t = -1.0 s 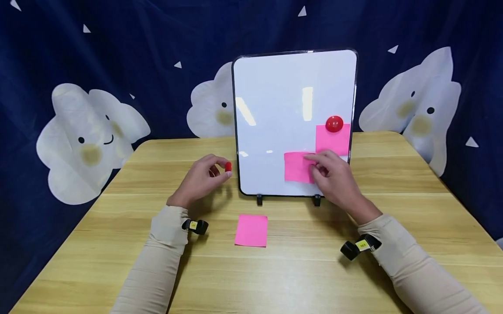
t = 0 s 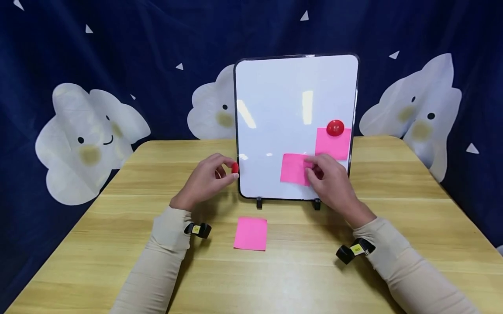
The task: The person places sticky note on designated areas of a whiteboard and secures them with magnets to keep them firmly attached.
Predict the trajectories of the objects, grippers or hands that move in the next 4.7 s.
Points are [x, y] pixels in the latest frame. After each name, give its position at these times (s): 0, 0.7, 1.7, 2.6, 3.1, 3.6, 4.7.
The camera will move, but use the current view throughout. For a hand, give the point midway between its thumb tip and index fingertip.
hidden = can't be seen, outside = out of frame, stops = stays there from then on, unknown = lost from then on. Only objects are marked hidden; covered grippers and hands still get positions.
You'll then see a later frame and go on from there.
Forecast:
red round magnet: [235, 168] [245, 163] [264, 160] [287, 157] [292, 156] [294, 155] [297, 153]
left hand: [234, 173] [244, 169] [265, 164] [287, 159] [293, 158] [296, 156] [298, 153]

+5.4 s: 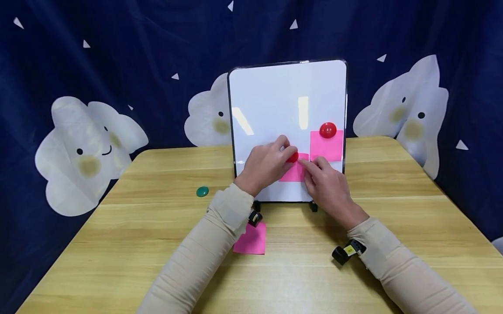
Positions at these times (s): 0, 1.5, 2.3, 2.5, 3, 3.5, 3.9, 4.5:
left hand: [294, 159] [262, 176] [241, 178] [237, 178] [224, 180] [212, 177] [204, 179] [201, 182]
right hand: [299, 168] [297, 173] [275, 198] [270, 200] [254, 211] [246, 220] [248, 226] [247, 233]

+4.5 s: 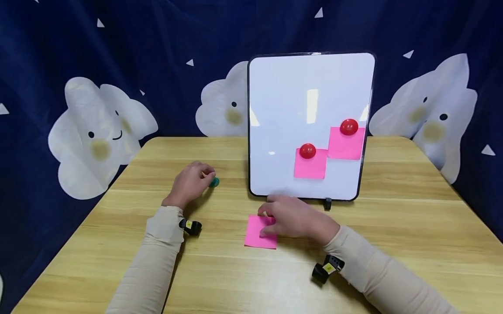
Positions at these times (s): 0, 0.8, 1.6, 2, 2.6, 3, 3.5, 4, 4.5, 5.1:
pink sticky note: [261, 232] [261, 228] [263, 227] [264, 224] [265, 219] [262, 221] [261, 222] [261, 222] [259, 221] [257, 217]
right hand: [260, 228] [261, 223] [259, 217] [266, 218] [268, 216] [267, 220] [264, 223] [264, 222] [263, 220] [261, 215]

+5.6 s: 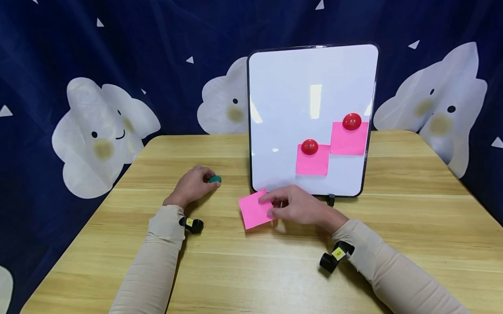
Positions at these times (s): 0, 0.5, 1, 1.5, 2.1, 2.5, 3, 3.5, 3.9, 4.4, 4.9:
pink sticky note: [256, 209] [256, 203] [259, 190] [258, 179] [259, 165] [262, 158] [266, 147] stops
green round magnet: [215, 180] [215, 180] [215, 180] [215, 181] [215, 180] [215, 180] [215, 179] [215, 179] [215, 178] [216, 174] [218, 161]
left hand: [215, 181] [215, 180] [215, 182] [215, 183] [216, 182] [216, 182] [215, 181] [216, 181] [215, 181] [216, 176] [218, 162]
right hand: [262, 210] [263, 204] [266, 191] [265, 180] [266, 166] [268, 158] [271, 148] [272, 146] [269, 148] stops

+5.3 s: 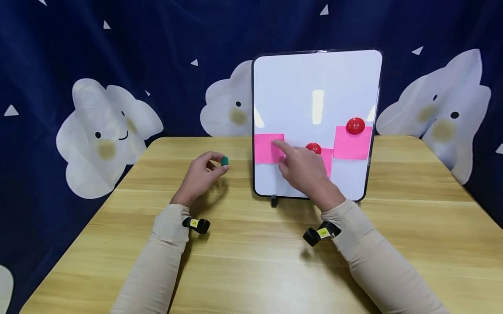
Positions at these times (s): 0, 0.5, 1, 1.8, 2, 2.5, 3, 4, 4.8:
green round magnet: [225, 161] [231, 152] [238, 142] [247, 140] [249, 140] [254, 138] [258, 134] [268, 131] [271, 129]
left hand: [225, 163] [231, 154] [239, 143] [247, 141] [250, 141] [255, 138] [259, 134] [270, 131] [270, 133]

